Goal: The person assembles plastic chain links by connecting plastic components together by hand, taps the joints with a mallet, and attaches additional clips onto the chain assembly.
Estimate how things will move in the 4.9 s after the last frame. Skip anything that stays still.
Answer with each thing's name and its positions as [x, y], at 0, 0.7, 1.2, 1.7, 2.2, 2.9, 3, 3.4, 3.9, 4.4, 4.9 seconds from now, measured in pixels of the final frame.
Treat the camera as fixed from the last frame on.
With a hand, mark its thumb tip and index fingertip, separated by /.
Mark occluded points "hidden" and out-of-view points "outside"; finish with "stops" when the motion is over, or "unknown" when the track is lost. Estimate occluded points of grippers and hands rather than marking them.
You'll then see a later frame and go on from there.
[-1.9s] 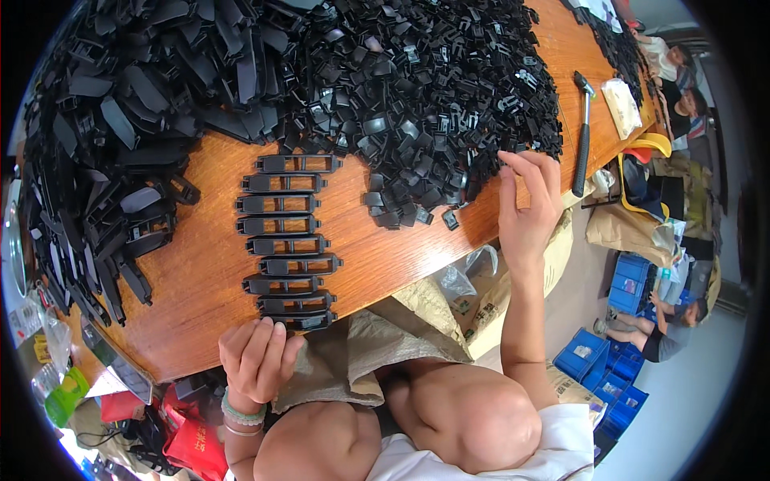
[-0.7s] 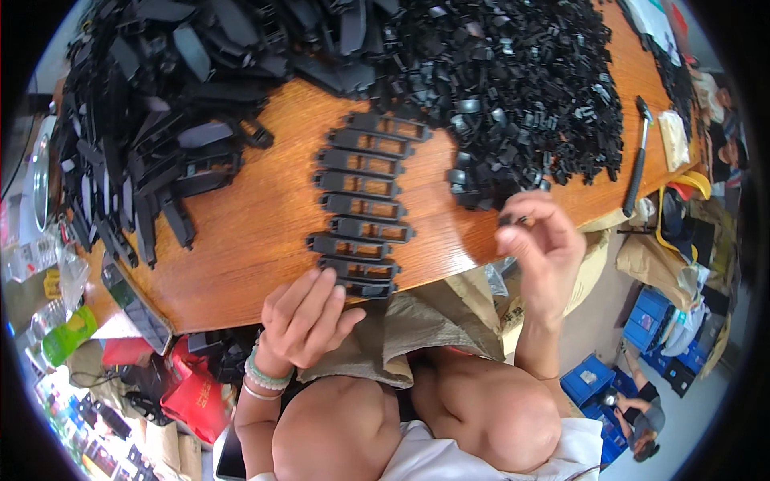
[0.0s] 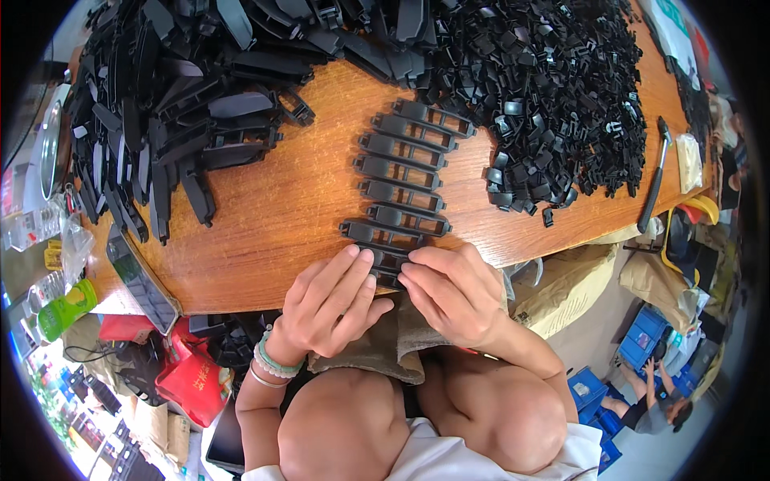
small black plastic clip: hidden hidden [447, 244] [397, 243] stops
small black plastic clip: hidden hidden hidden hidden hidden [587, 181] [604, 180] [509, 204] [421, 225] [410, 221] [413, 226]
left hand: [386, 297]/[367, 279] [377, 298]/[361, 280] [390, 296]/[373, 246] [388, 291]/[372, 247] [382, 291]/[364, 250] [378, 289]/[361, 248] [378, 289]/[360, 249] [391, 297]/[367, 245] [399, 295]/[378, 234] [394, 292]/[373, 236] [387, 290]/[367, 235]
right hand: [412, 277]/[415, 264] [586, 197]/[595, 189] [447, 255]/[455, 239] [414, 277]/[409, 246] [512, 220]/[521, 208] [596, 182]/[605, 177] [599, 187]/[608, 184] [507, 215]/[521, 202] [437, 258]/[435, 228] [424, 263]/[425, 228] [571, 194]/[579, 182]

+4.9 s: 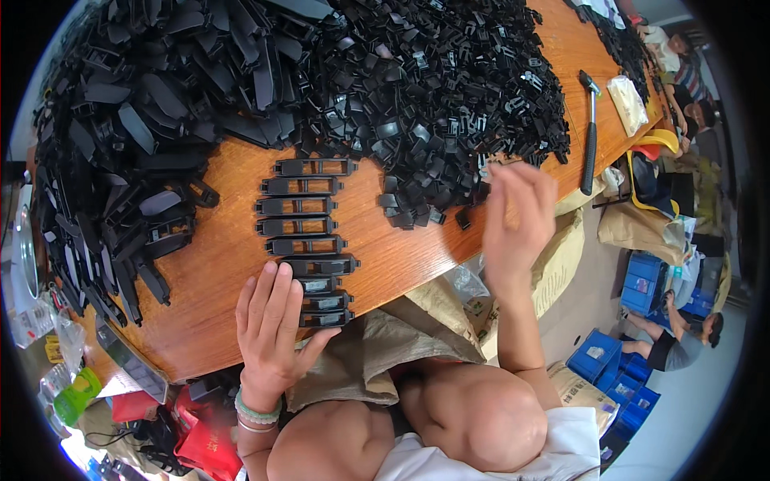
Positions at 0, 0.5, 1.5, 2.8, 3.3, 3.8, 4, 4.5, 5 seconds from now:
small black plastic clip: hidden [520, 167] [319, 247] stops
small black plastic clip: hidden hidden hidden [481, 188] [307, 228] stops
small black plastic clip: hidden hidden hidden hidden hidden hidden hidden [479, 166] [310, 205]
left hand: [329, 327]/[291, 285] [349, 341]/[294, 280] unknown
right hand: [480, 189]/[482, 175] [494, 179]/[501, 153] [343, 277]/[327, 245] [469, 197]/[487, 189] [331, 261]/[318, 228] [495, 172]/[494, 159] [494, 172]/[484, 157] [476, 179]/[482, 164] [332, 217]/[325, 208]

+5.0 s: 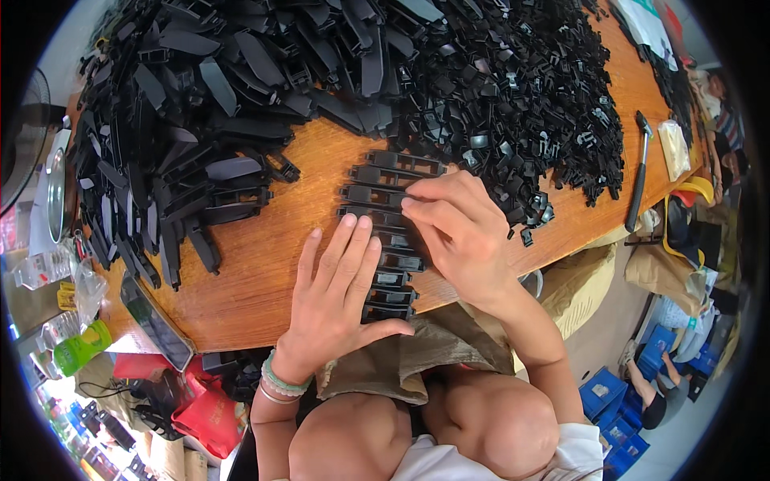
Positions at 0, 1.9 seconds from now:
left hand: [410, 328]/[372, 241] [403, 273]/[375, 174]
right hand: [416, 215]/[416, 205] [443, 198]/[449, 184]

